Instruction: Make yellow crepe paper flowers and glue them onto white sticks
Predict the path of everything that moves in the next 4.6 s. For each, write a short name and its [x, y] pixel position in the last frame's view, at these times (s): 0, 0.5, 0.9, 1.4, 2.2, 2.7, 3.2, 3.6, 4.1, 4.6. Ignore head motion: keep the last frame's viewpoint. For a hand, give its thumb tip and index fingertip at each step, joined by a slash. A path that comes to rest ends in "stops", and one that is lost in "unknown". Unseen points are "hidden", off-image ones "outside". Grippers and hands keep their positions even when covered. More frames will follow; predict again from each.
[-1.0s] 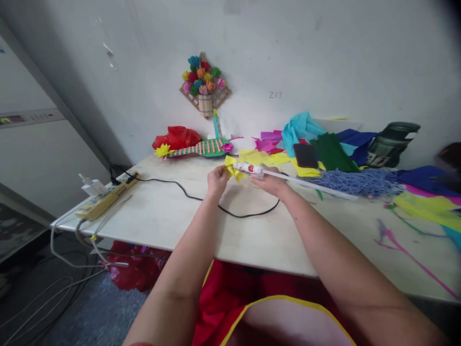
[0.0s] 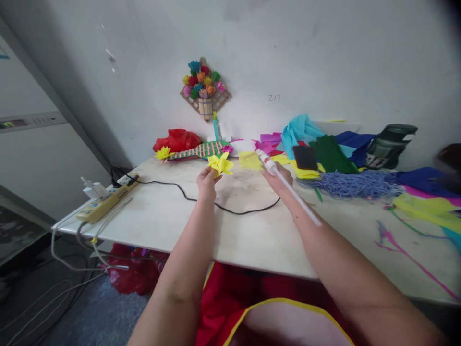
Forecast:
yellow crepe paper flower: [221, 164] [231, 167] [239, 170] [244, 171] [245, 171] [245, 172] [244, 172] [244, 173] [244, 172] [245, 177]
white hot glue gun: [268, 162] [244, 189] [244, 193] stops
left hand: [217, 169]/[216, 166] [225, 170]/[224, 167] [230, 175]/[233, 170] [235, 177]/[240, 171] [239, 177]/[242, 173] [238, 177]/[242, 173] [238, 177]/[241, 171] [238, 177]/[242, 170] [237, 174]/[236, 167] [239, 175]/[239, 169]
right hand: [262, 172]/[266, 167] [252, 193]/[245, 183] [258, 173]/[258, 171] [250, 171]/[247, 169] [247, 169]/[244, 170] [249, 168]/[244, 166] [248, 171]/[245, 169] [249, 173]/[246, 171] [260, 170]/[254, 165] [254, 175]/[254, 175]

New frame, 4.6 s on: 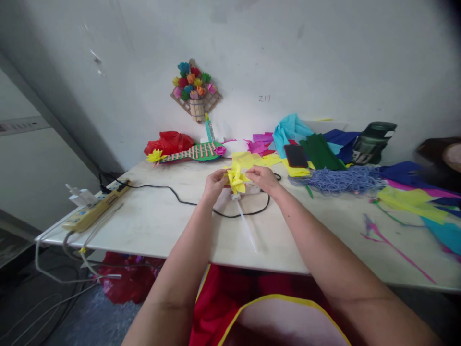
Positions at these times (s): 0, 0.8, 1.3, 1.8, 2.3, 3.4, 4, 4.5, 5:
yellow crepe paper flower: [238, 178] [241, 178] [240, 180] [238, 179] [234, 176] [240, 183] [244, 186] stops
left hand: [232, 176]/[231, 170] [234, 181]/[230, 164] [227, 177]/[229, 165] [226, 176]/[229, 171] [229, 175]/[230, 174] [238, 180]/[235, 181] [241, 183]/[240, 183] stops

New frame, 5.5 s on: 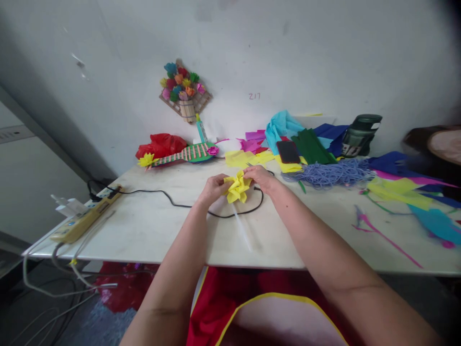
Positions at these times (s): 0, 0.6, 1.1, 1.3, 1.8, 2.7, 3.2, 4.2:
yellow crepe paper flower: [238, 187] [235, 186] [235, 184] [239, 180] [242, 176] [198, 157] [215, 146] [246, 178]
white hot glue gun: [230, 200] [230, 200] [230, 200] [230, 200] [230, 200] [228, 185] [214, 175] [211, 178]
thin wooden stick: hidden hidden hidden hidden hidden hidden [270, 192] [261, 171]
left hand: [234, 183]/[233, 183] [230, 182]/[227, 183] [229, 181]/[229, 178] [232, 177]/[231, 175] [235, 172]/[234, 171] [190, 162]/[188, 161] [205, 148]/[204, 146] [236, 176]/[238, 173]
right hand: [244, 177]/[242, 177] [243, 176]/[244, 175] [244, 174]/[244, 175] [247, 171]/[248, 171] [252, 166]/[253, 167] [239, 190]/[237, 185] [212, 180]/[211, 180] [266, 168]/[267, 172]

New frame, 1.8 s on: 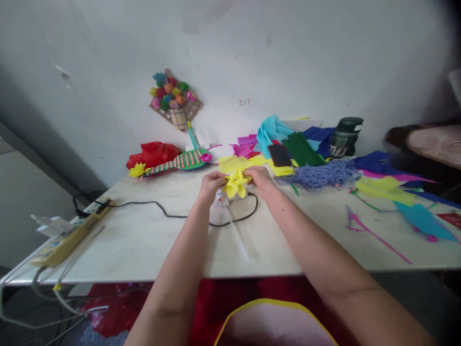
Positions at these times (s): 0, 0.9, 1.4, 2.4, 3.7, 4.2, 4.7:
yellow crepe paper flower: [236, 183] [191, 166] [207, 155] [239, 184] [246, 189] stops
white hot glue gun: [223, 199] [223, 194] [208, 183] [204, 187] stops
thin wooden stick: hidden hidden [263, 198] [253, 178] hidden hidden hidden
left hand: [228, 180]/[227, 178] [182, 171]/[180, 171] [196, 157]/[195, 155] [230, 183]/[232, 179] [238, 188]/[244, 184] [238, 187]/[241, 184] [243, 185]/[241, 179]
right hand: [245, 172]/[246, 173] [233, 197]/[231, 191] [206, 188]/[205, 187] [259, 173]/[260, 177] [250, 177]/[255, 181] stops

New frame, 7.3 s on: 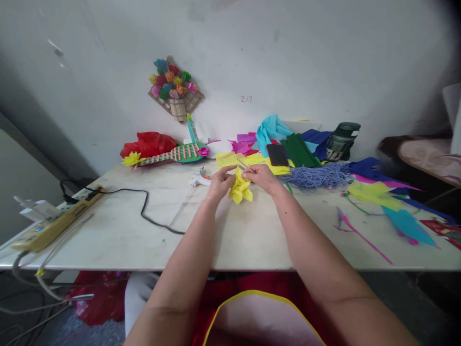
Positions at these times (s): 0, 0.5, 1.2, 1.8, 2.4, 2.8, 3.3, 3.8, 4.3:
left hand: [236, 178]/[238, 169] [236, 178]/[238, 178] [236, 178]/[235, 176] [239, 178]/[237, 177] [241, 180]/[240, 179] [241, 180]/[240, 179] [240, 181]/[239, 178] [237, 181]/[237, 180] [235, 182]/[237, 181]

